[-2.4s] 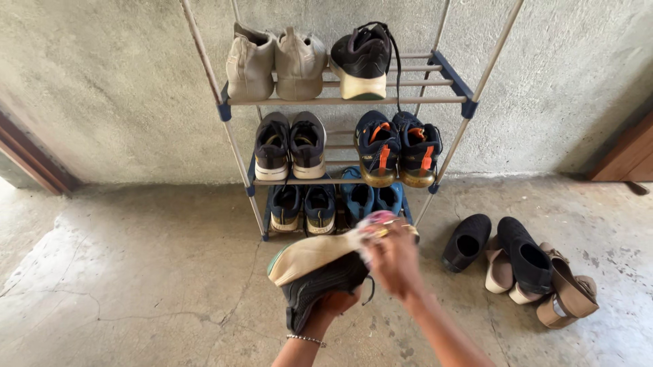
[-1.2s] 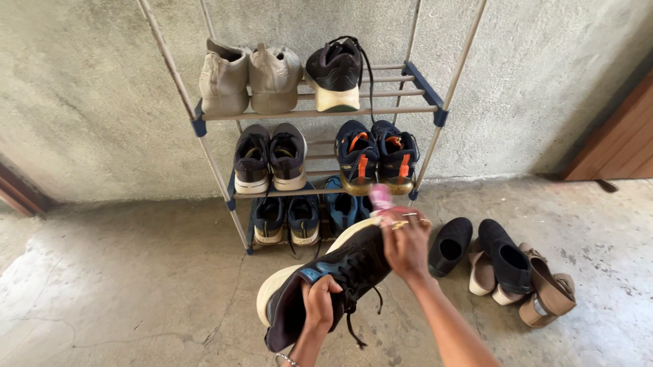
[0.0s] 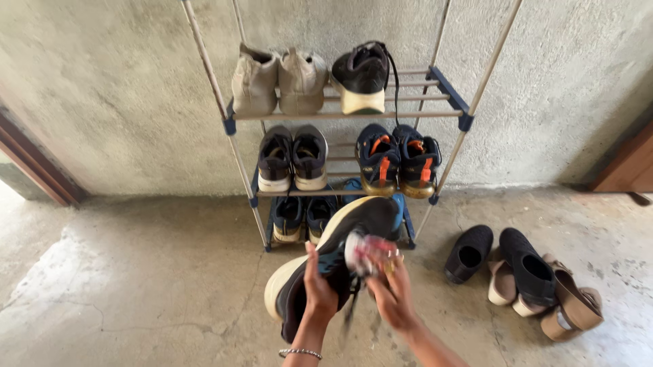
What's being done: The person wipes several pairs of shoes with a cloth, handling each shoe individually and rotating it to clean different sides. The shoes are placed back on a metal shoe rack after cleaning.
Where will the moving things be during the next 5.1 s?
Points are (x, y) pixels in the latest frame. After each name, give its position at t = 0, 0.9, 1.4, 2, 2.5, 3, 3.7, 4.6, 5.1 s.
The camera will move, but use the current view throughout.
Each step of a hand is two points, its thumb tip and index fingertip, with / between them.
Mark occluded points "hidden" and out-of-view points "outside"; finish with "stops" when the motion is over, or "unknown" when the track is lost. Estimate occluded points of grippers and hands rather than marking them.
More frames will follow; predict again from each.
black sneaker with cream sole: (329, 263) (342, 284) (337, 253) (352, 266) (360, 261) (356, 274) (343, 250) (341, 245) (316, 247)
pink and white cloth: (367, 253) (375, 250) (365, 260) (386, 233) (411, 203) (378, 258) (363, 267) (378, 257) (342, 265)
left hand: (308, 248)/(327, 238) (335, 262)/(359, 255) (288, 249)/(336, 243) (332, 254)/(362, 250) (332, 247)/(369, 248) (318, 260)/(356, 256) (298, 260)/(329, 247) (349, 262)/(353, 257) (299, 250)/(325, 242)
right hand: (365, 282)/(359, 253) (374, 280)/(365, 245) (364, 275)/(358, 257) (397, 246)/(388, 231) (419, 228)/(404, 210) (384, 281)/(374, 260) (374, 286)/(358, 265) (385, 269)/(377, 244) (349, 285)/(333, 267)

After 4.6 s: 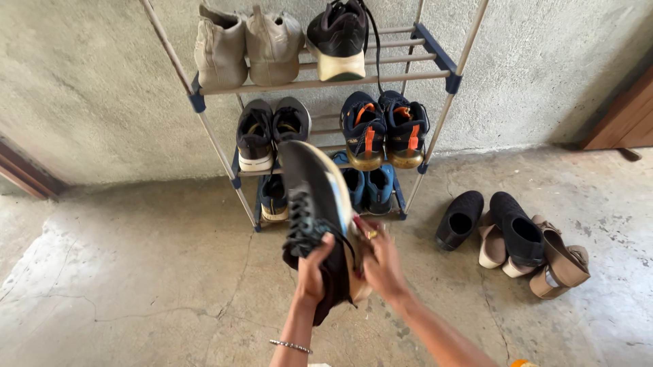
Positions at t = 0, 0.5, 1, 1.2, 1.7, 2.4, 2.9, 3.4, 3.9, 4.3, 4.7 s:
black sneaker with cream sole: (321, 222) (295, 225) (292, 231) (291, 238) (342, 257) (331, 221) (347, 186) (396, 128) (419, 135) (466, 74) (438, 33)
pink and white cloth: (359, 232) (321, 243) (334, 243) (348, 254) (378, 241) (364, 254) (390, 216) (456, 192) (484, 194) (507, 141) (464, 91)
left hand: (330, 239)/(335, 234) (278, 231)/(304, 220) (268, 230)/(295, 218) (261, 231)/(283, 219) (341, 234)/(341, 242) (306, 199)/(315, 200) (383, 208)/(383, 191) (422, 154)/(434, 145) (452, 154)/(456, 136) (407, 62)/(416, 21) (373, 66)/(350, 11)
right hand: (366, 244)/(358, 219) (330, 263)/(312, 245) (345, 261)/(321, 255) (359, 260)/(344, 250) (382, 242)/(375, 225) (365, 263)/(354, 257) (377, 240)/(380, 164) (428, 168)/(449, 131) (445, 159)/(457, 138) (475, 123)/(495, 106) (434, 75)/(457, 62)

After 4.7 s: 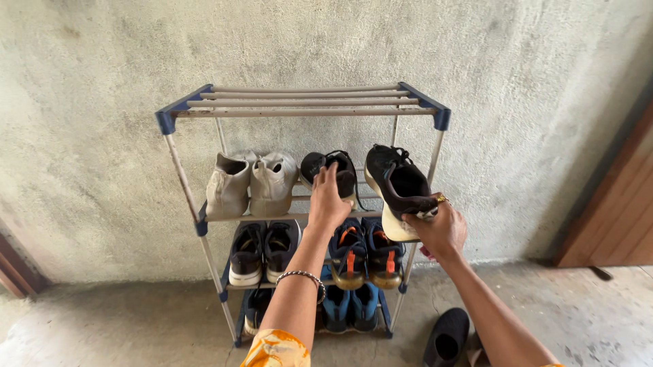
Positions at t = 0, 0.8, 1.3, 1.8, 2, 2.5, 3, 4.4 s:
black sneaker with cream sole: (401, 190) (383, 176) (379, 177) (388, 181) stops
black sneaker with cream sole: (329, 175) (340, 179) (343, 180) (348, 180) stops
pink and white cloth: (428, 229) (399, 209) (393, 207) (421, 230) (464, 275) outside outside (399, 333)
black slip-on shoe: (447, 337) (447, 337) (447, 337) (447, 337) (447, 337) (447, 337) (447, 337) (364, 364)
left hand: (353, 202)/(334, 162) (356, 203)/(334, 183) (358, 206)/(338, 183) (364, 220)/(331, 190) (387, 262)/(366, 232) outside/(419, 350) outside/(400, 356) (348, 348)/(371, 351)
right hand: (403, 215)/(421, 205) (384, 199)/(403, 190) (379, 199)/(400, 182) (405, 225)/(418, 207) (450, 269)/(454, 265) outside/(479, 360) outside (398, 330)/(393, 312)

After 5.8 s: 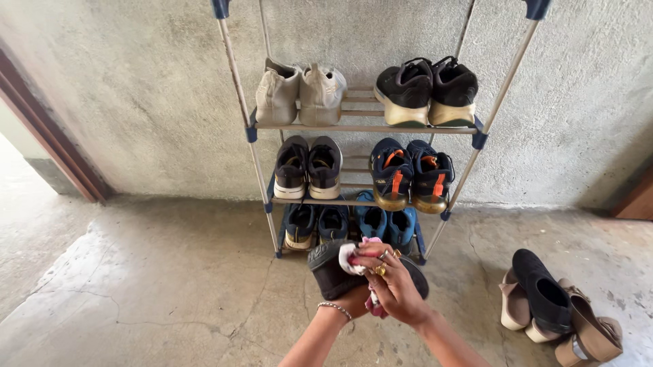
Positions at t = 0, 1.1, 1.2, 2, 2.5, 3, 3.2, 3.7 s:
pink and white cloth: (364, 265) (350, 268) (366, 266) (381, 258) (356, 263) (349, 271) (357, 260) (388, 253)
black slip-on shoe: (359, 271) (351, 270) (348, 273) (371, 276) (361, 268) (358, 273) (355, 276) (363, 277)
left hand: (381, 292)/(385, 272) (371, 278)/(369, 255) (371, 278)/(369, 254) (383, 298)/(382, 288) (387, 295)/(388, 273) (382, 292)/(381, 275) (385, 294)/(382, 274) (388, 290)/(387, 295)
right hand: (364, 269)/(353, 260) (367, 286)/(340, 282) (374, 274)/(354, 272) (388, 271)/(378, 256) (374, 268)/(360, 265) (357, 275)/(347, 274) (367, 263)/(355, 259) (395, 260)/(384, 251)

